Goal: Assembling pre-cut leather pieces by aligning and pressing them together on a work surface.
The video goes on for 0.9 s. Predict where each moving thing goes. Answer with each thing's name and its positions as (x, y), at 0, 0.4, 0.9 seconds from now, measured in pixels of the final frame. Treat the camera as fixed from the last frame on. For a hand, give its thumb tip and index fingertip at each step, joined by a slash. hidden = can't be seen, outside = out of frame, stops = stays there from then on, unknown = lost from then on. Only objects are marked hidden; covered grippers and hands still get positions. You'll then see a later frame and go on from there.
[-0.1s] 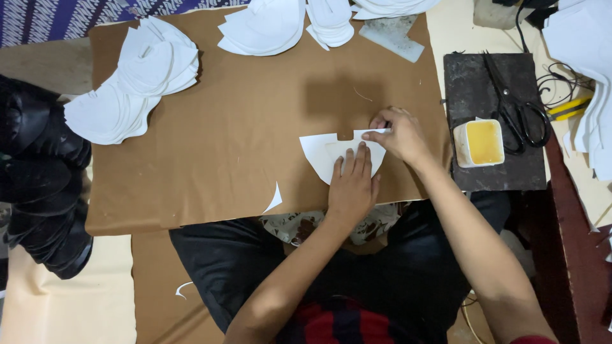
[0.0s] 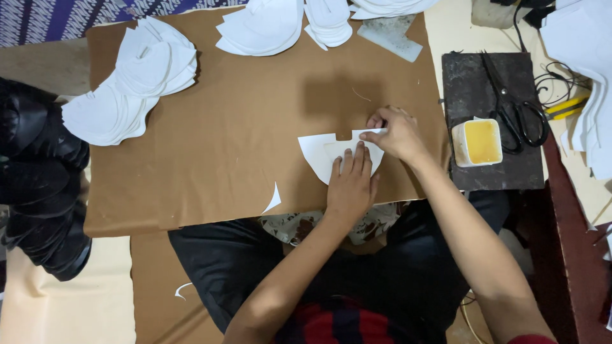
left hand: (378, 174)/(367, 149) (379, 176)/(368, 150) (343, 182)/(337, 174)
right hand: (362, 137)/(370, 128) (357, 137)/(369, 129) (346, 162)/(353, 160)

